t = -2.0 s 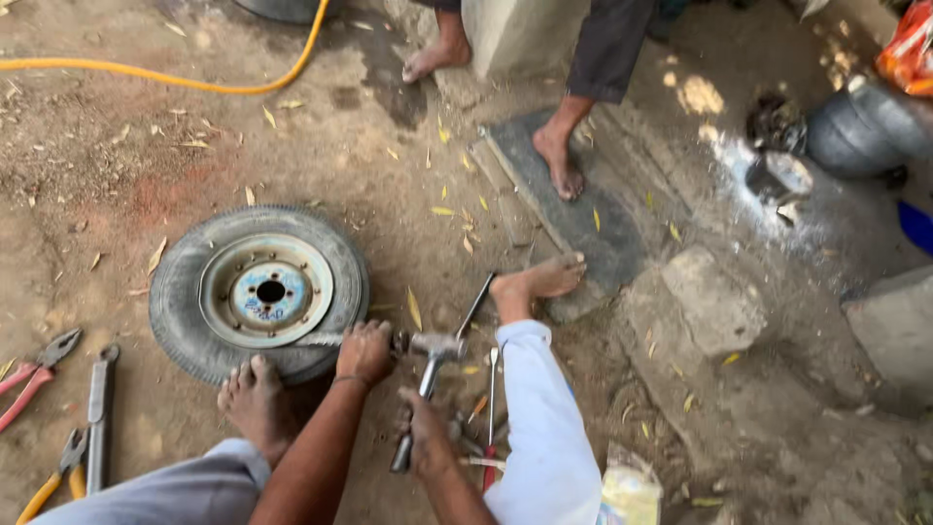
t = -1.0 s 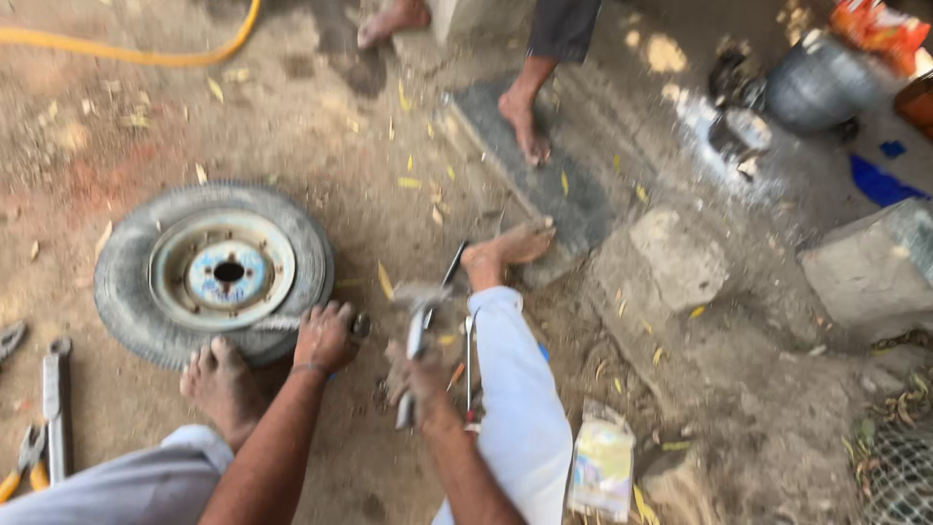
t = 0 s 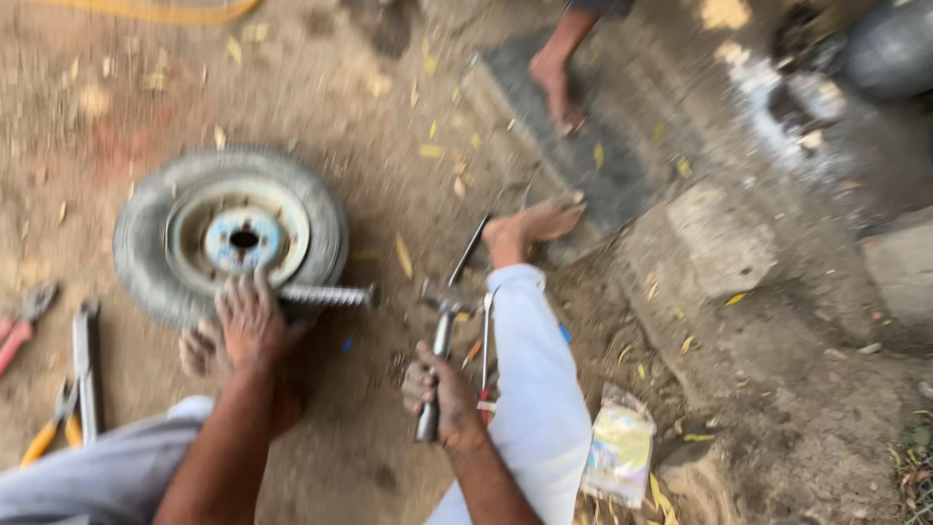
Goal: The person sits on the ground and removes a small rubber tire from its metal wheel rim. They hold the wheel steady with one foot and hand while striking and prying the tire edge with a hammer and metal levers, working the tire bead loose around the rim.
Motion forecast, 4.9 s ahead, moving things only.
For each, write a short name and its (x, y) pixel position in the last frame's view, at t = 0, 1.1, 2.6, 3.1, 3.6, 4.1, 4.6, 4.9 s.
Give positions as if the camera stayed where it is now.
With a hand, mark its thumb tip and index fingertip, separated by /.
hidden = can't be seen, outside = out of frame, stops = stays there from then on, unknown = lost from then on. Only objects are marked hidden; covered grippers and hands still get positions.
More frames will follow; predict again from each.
steel-handled hammer: (439, 354) (418, 340) (541, 319) (533, 314) (398, 351) (485, 344) (496, 358) (524, 359)
ribbed metal tire lever: (311, 295) (349, 293) (345, 283) (337, 284) (331, 293) (318, 294) (339, 268) (347, 266)
left hand: (312, 319)/(270, 267) (377, 292)/(378, 290) (382, 282)/(380, 279) (368, 290)/(371, 278) (369, 298)/(369, 284) (307, 322)/(269, 268) (348, 292)/(313, 260) (384, 265)/(379, 249)
right hand: (423, 344)/(430, 368) (411, 345)/(409, 355) (474, 315)/(477, 319) (514, 316)/(513, 317) (395, 355)/(402, 357) (463, 354)/(466, 363) (468, 372)/(470, 374) (504, 359)/(501, 366)

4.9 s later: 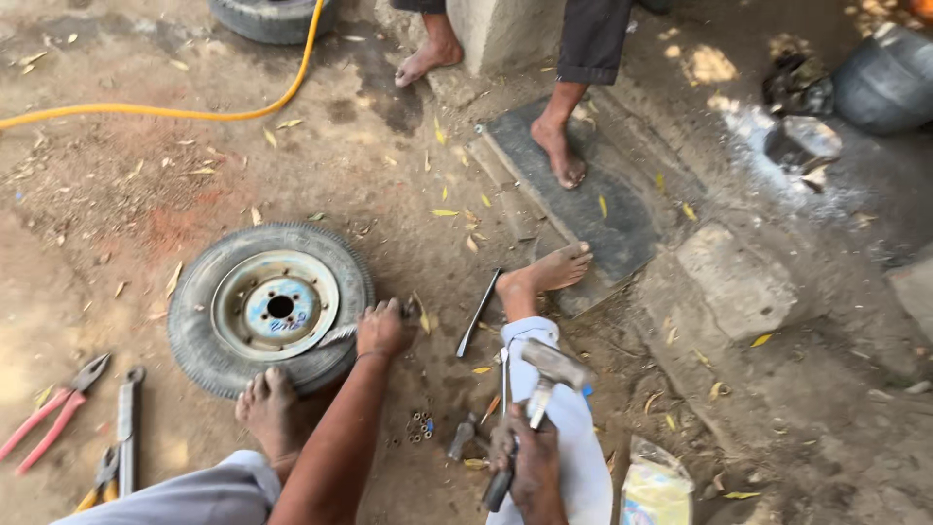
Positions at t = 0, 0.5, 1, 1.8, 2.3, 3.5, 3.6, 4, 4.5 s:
steel-handled hammer: (535, 408) (593, 365) (530, 348) (495, 370) (410, 397) (610, 349) (629, 367) (415, 390) (459, 398)
ribbed metal tire lever: (366, 324) (369, 335) (361, 337) (361, 342) (354, 349) (347, 353) (346, 354) (336, 355) (332, 368)
left hand: (400, 321)/(396, 306) (402, 335)/(401, 330) (399, 334)/(393, 327) (399, 350)/(394, 335) (390, 359)/(390, 338) (389, 373)/(388, 351) (388, 372)/(387, 350) (350, 363)/(356, 332) (336, 380)/(292, 328)
right hand: (516, 409)/(514, 416) (573, 355)/(569, 366) (508, 348)/(513, 358) (486, 346)/(492, 357) (417, 382)/(427, 392) (574, 348)/(566, 352) (573, 358)/(574, 360) (395, 411)/(405, 412) (440, 411)/(448, 411)

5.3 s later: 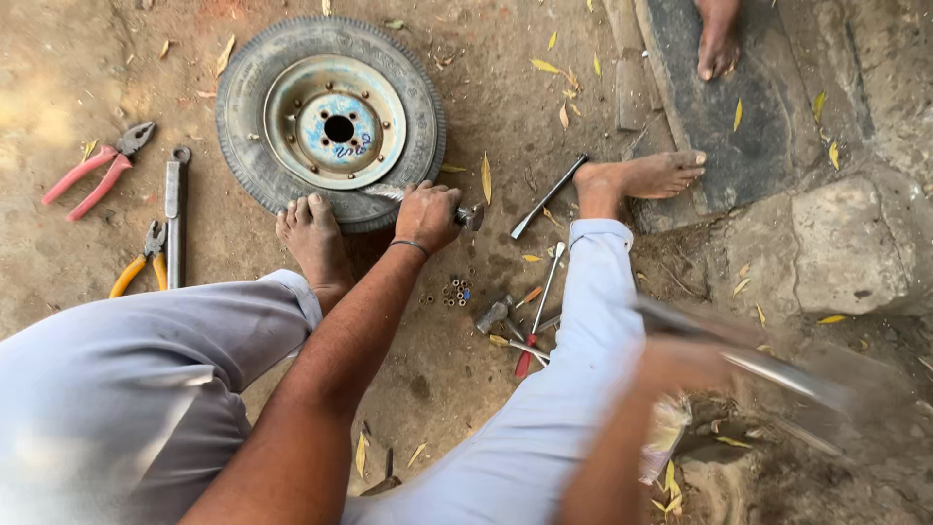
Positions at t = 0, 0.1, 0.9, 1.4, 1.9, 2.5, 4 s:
steel-handled hammer: (758, 366) (508, 301) (468, 277) (497, 276) (553, 277) (546, 276) (809, 332)
ribbed metal tire lever: (423, 203) (421, 204) (402, 201) (385, 198) (420, 173) (430, 188) (410, 198)
left hand: (452, 218)/(453, 210) (447, 219)/(449, 212) (438, 213)/(440, 212) (367, 222)/(339, 159) (411, 205)/(373, 161) (456, 197)/(457, 191) (449, 210)/(449, 207)
right hand: (695, 315)/(663, 331) (529, 284)/(521, 306) (481, 265)/(483, 283) (484, 256)/(483, 281) (557, 266)/(543, 277) (565, 249)/(566, 262) (759, 292)/(742, 306)

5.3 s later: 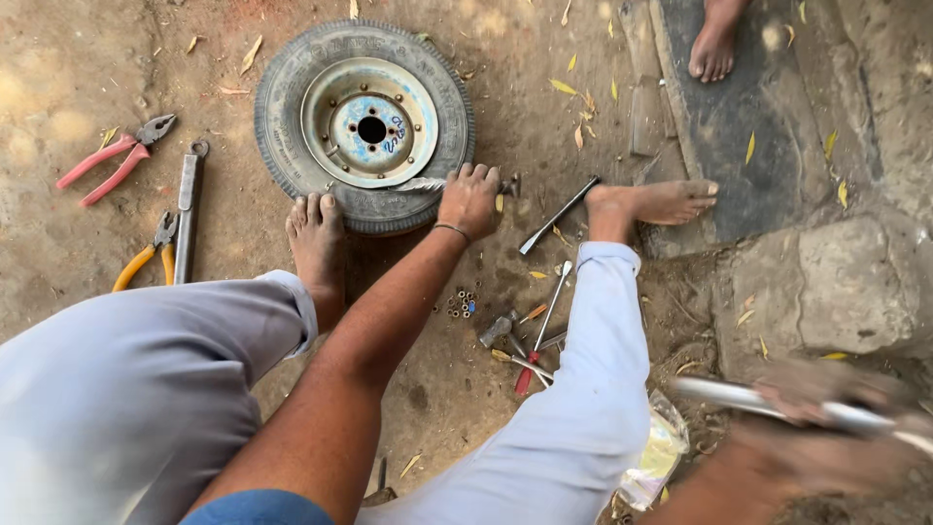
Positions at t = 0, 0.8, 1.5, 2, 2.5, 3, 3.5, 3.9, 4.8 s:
steel-handled hammer: (816, 413) (704, 316) (521, 282) (506, 279) (538, 277) (633, 300) (528, 288) (567, 291) (621, 292)
ribbed metal tire lever: (456, 185) (439, 208) (417, 204) (422, 205) (411, 207) (456, 187) (439, 203) (432, 204) (415, 209)
left hand: (490, 204)/(490, 184) (473, 222)/(470, 218) (458, 222)/(459, 217) (457, 231)/(467, 216) (400, 225)/(364, 160) (455, 198)/(437, 149) (470, 212)/(473, 209) (467, 214)/(472, 210) (460, 231)/(458, 223)
right hand: (898, 446)/(848, 420) (728, 310)/(702, 293) (550, 258)/(545, 267) (464, 265)/(470, 274) (514, 265)/(523, 280) (612, 285)/(615, 288) (551, 260)/(550, 275) (593, 258)/(581, 274) (631, 264)/(612, 285)

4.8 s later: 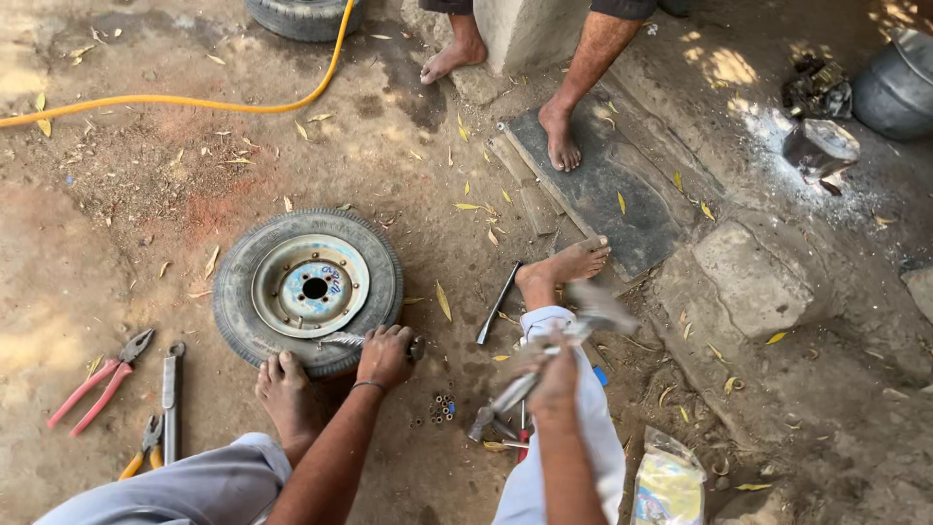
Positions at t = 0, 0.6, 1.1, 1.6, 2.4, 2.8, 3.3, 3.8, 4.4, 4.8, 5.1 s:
steel-handled hammer: (558, 350) (457, 385) (492, 377) (771, 394) (686, 361) (448, 388) (579, 378) (442, 398) (463, 387) (564, 348) (446, 390)
ribbed metal tire lever: (370, 343) (366, 349) (376, 337) (403, 332) (387, 340) (374, 343) (376, 345) (361, 351) (391, 322) (398, 325) (398, 327)
left hand: (415, 348)/(411, 342) (345, 347)/(346, 312) (374, 361)/(330, 326) (427, 336)/(423, 330) (415, 342)/(414, 338) (402, 349)/(404, 340) (408, 350)/(408, 345) (357, 362)/(335, 317) (397, 350)/(337, 308) (436, 328)/(430, 317) (430, 329)/(426, 322)
right hand: (556, 324)/(549, 346) (438, 375)/(448, 393) (480, 363)/(481, 380) (774, 367)/(753, 390) (660, 333)/(663, 353) (426, 392)/(432, 395) (539, 351)/(542, 361) (425, 395)/(432, 403) (446, 386)/(450, 399) (540, 335)/(534, 353) (432, 371)/(438, 378)

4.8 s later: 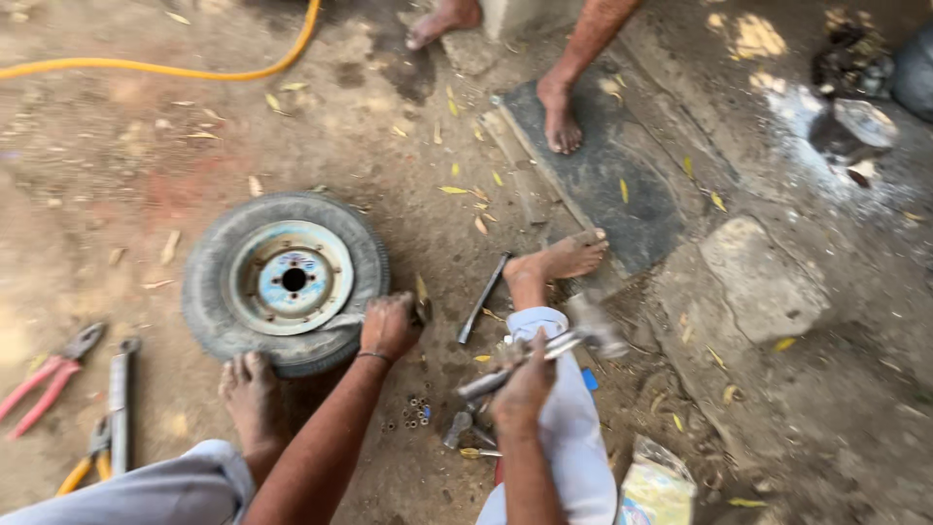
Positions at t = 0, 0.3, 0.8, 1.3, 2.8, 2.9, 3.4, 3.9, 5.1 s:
steel-handled hammer: (551, 351) (425, 388) (556, 364) (533, 341) (450, 379) (453, 382) (535, 366) (434, 379) (417, 410)
ribbed metal tire lever: (376, 316) (376, 319) (374, 324) (362, 330) (340, 342) (342, 344) (378, 307) (362, 330) (343, 354)
left hand: (417, 320)/(412, 309) (411, 322)/(407, 314) (414, 326)/(410, 324) (400, 337)/(400, 327) (332, 362)/(295, 308) (336, 360)/(301, 308) (389, 311)/(386, 288) (393, 334)/(391, 326) (386, 362)/(391, 359)
right hand: (526, 336)/(518, 355) (411, 367)/(417, 374) (533, 341)/(526, 350) (534, 320)/(524, 340) (439, 361)/(443, 386) (443, 363)/(443, 385) (523, 349)/(517, 365) (416, 364)/(421, 388) (393, 407)/(405, 420)

